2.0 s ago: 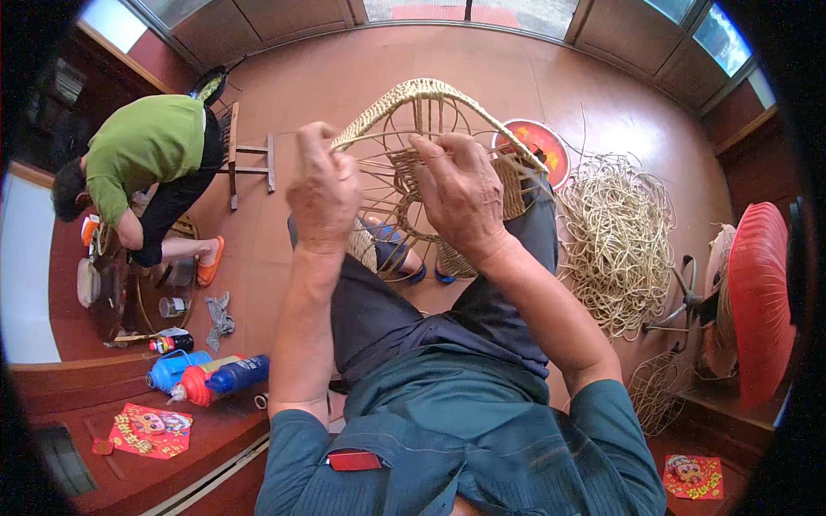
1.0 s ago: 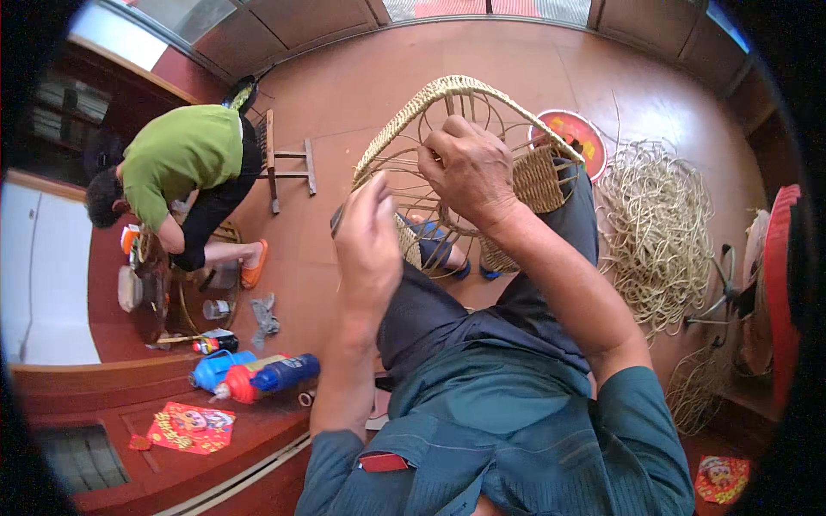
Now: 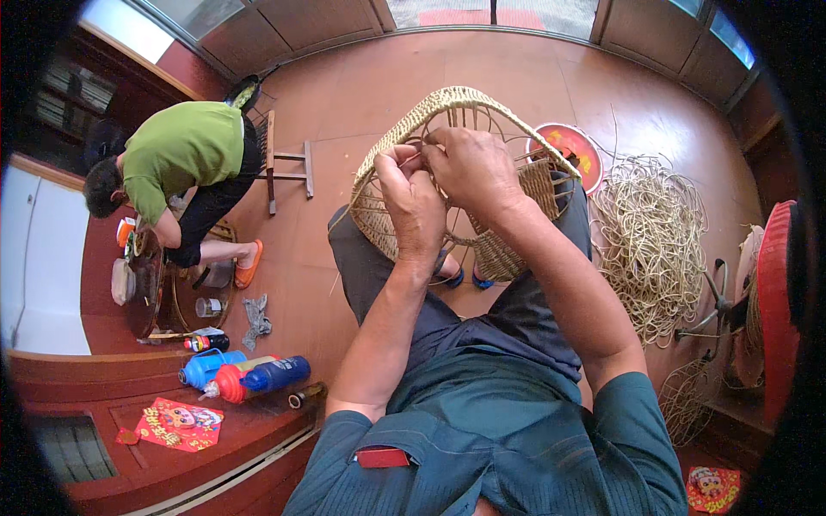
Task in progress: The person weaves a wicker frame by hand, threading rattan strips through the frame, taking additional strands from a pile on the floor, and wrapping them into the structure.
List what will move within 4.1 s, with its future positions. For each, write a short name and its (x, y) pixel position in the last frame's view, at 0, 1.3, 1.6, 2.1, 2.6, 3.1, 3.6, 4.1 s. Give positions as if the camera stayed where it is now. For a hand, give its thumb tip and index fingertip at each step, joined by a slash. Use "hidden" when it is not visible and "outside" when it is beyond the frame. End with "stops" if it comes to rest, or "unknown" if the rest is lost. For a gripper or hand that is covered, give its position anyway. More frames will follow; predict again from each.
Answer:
rattan weaving strand: (421, 144) (498, 89) (449, 53) (453, 56) (453, 54) (460, 70) (530, 128) (629, 190)
left hand: (420, 166)/(414, 150) (466, 144)/(463, 138) (472, 148)/(470, 140) (469, 153)/(468, 144) (470, 149)/(468, 140) (465, 154)/(465, 147) (492, 148)/(490, 140) (505, 143)/(496, 146)
right hand: (430, 145)/(442, 152) (524, 111)/(511, 102) (499, 149)/(491, 100) (487, 139)/(482, 86) (486, 138)/(492, 84) (483, 142)/(491, 95) (569, 129)/(568, 111) (691, 198)/(692, 200)

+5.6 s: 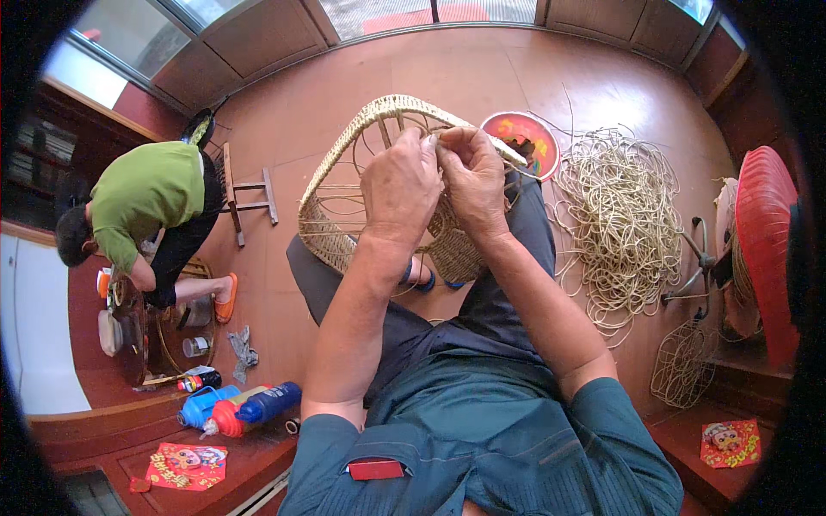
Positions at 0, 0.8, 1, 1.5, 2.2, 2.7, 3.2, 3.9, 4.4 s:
rattan weaving strand: (436, 133) (383, 134) (398, 110) (400, 99) (372, 124) (265, 223) (321, 201) (366, 163) (359, 162)
left hand: (429, 138)/(422, 144) (341, 155)/(358, 162) (358, 120)/(371, 117) (384, 142)/(360, 105) (358, 166)/(341, 127) (207, 251)/(197, 236) (280, 237)/(280, 222) (359, 177)/(361, 150) (367, 176)/(364, 148)
right hand: (437, 142)/(440, 135) (420, 181)/(405, 153) (415, 191)/(405, 151) (409, 189)/(401, 154) (407, 186)/(400, 154) (367, 173)/(375, 170) (362, 174)/(376, 176) (373, 165)/(377, 158) (365, 164)/(381, 162)

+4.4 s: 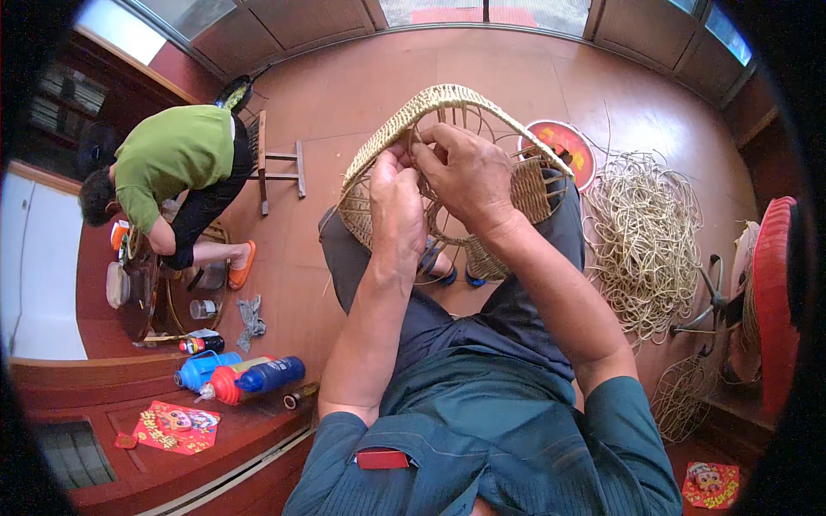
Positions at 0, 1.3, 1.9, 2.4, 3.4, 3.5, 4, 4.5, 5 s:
rattan weaving strand: (410, 144) (273, 213) (307, 265) (323, 267) (360, 268) (361, 262) (401, 242) (403, 239) (404, 247)
left hand: (416, 159)/(416, 132) (215, 227)/(233, 237) (391, 193)/(392, 169) (411, 166)/(421, 142) (404, 153)/(409, 141) (408, 160)/(407, 145) (449, 143)/(450, 139) (460, 144)/(459, 139) (458, 147)/(457, 141)
right hand: (417, 147)/(432, 148) (407, 155)/(418, 147) (403, 146)/(411, 144) (418, 148)/(423, 144) (440, 142)/(445, 128) (455, 145)/(458, 134) (519, 107)/(519, 100) (486, 142)/(475, 94) (476, 143)/(485, 99)

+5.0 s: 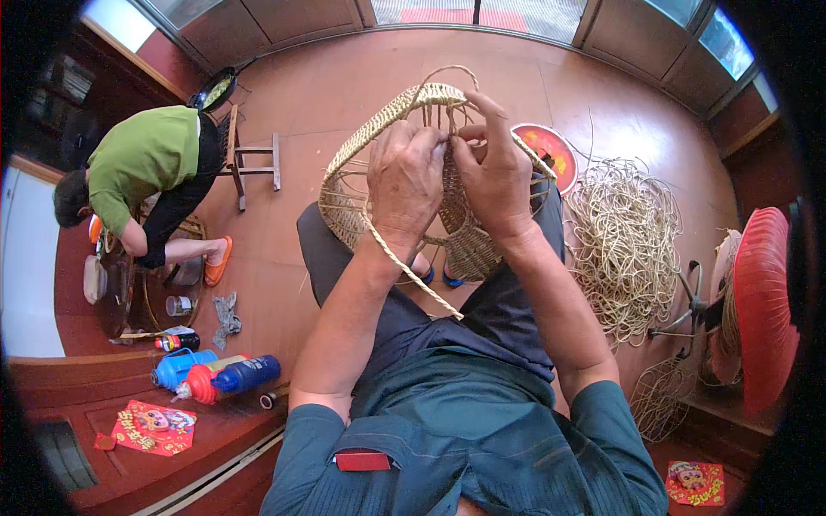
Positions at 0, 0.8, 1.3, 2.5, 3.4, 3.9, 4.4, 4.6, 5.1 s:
rattan weaving strand: (385, 245) (563, 139) (549, 161) (477, 137) (430, 109) (468, 71) (455, 68) (457, 74) (323, 143)
left hand: (443, 146)/(443, 140) (481, 143)/(473, 141) (492, 136)/(479, 144) (467, 143)/(461, 132) (398, 135)/(412, 148) (438, 97)/(441, 88) (429, 133)/(400, 81) (423, 133)/(401, 93) (269, 161)/(269, 149)
right hand: (462, 143)/(473, 99) (614, 148)/(623, 145) (581, 166)/(580, 153) (479, 140)/(484, 131) (460, 166)/(451, 142) (434, 176)/(440, 132) (442, 167)/(441, 140) (441, 168)/(440, 141) (418, 159)/(415, 144)

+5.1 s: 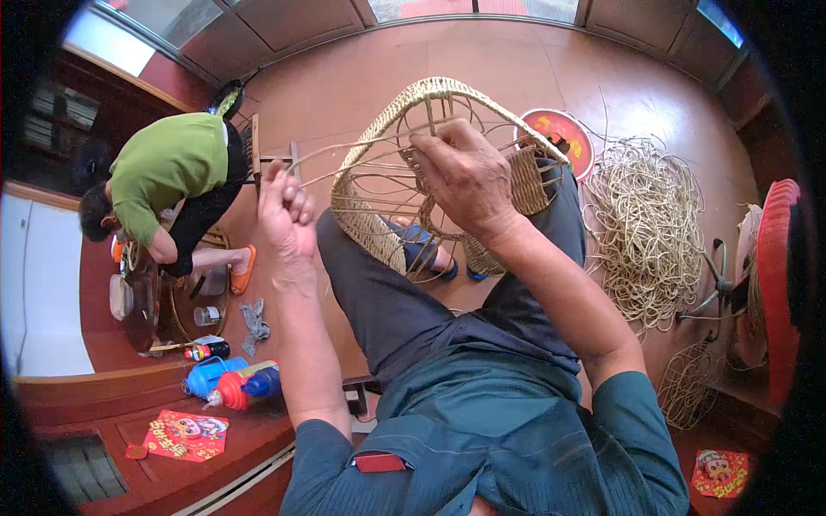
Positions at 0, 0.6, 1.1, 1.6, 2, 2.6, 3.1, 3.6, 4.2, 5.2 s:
rattan weaving strand: (329, 150) (378, 169) (357, 172) (360, 175) (357, 172) (320, 288) (370, 229) (392, 194) (354, 216) (507, 84)
left hand: (278, 174)/(277, 161) (354, 186)/(351, 171) (401, 153)/(411, 136) (418, 159)/(423, 131) (409, 163)/(400, 140) (375, 154)/(381, 150) (383, 161)/(388, 160) (400, 156)/(400, 137) (392, 137)/(414, 127) (446, 126)/(443, 120)
right hand: (424, 156)/(419, 141) (401, 147)/(412, 151) (416, 147)/(419, 146) (423, 143)/(425, 137) (419, 159)/(432, 153) (433, 168)/(436, 162) (403, 141)/(419, 145) (411, 140)/(421, 142) (425, 141)/(427, 133) (534, 72)/(537, 58)

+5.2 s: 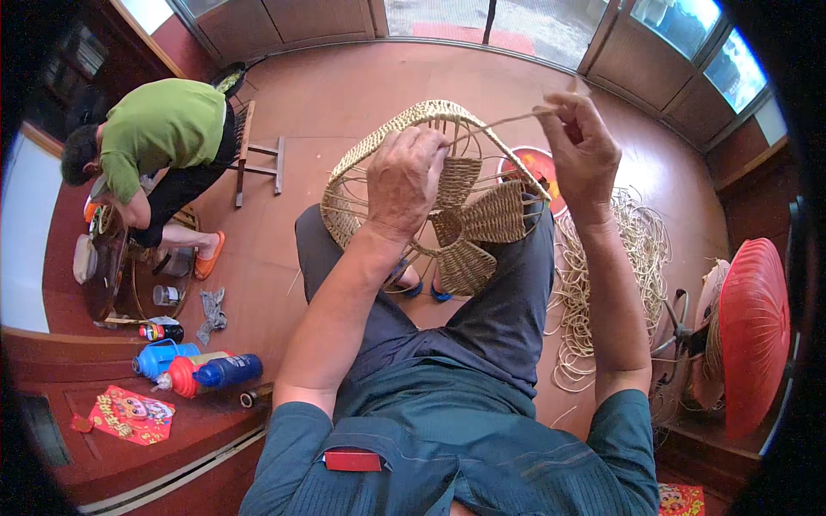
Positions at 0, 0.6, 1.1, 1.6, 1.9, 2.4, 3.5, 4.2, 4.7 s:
rattan weaving strand: (510, 120) (454, 132) (454, 132) (461, 153) (508, 169) (555, 187) (539, 184) (480, 162) (431, 171)
left hand: (445, 148)/(443, 142) (444, 157)/(446, 149) (440, 158)/(444, 149) (444, 159)/(439, 148) (461, 165)/(461, 154) (476, 156)/(469, 158) (431, 155)/(433, 154) (462, 161)/(456, 156) (394, 178)/(383, 185)
right hand: (537, 114)/(543, 102) (476, 158)/(472, 115) (459, 152)/(472, 105) (468, 161)/(479, 128) (557, 161)/(558, 141) (609, 177)/(597, 180) (476, 154)/(477, 153) (473, 159)/(481, 154) (474, 171)/(486, 158)

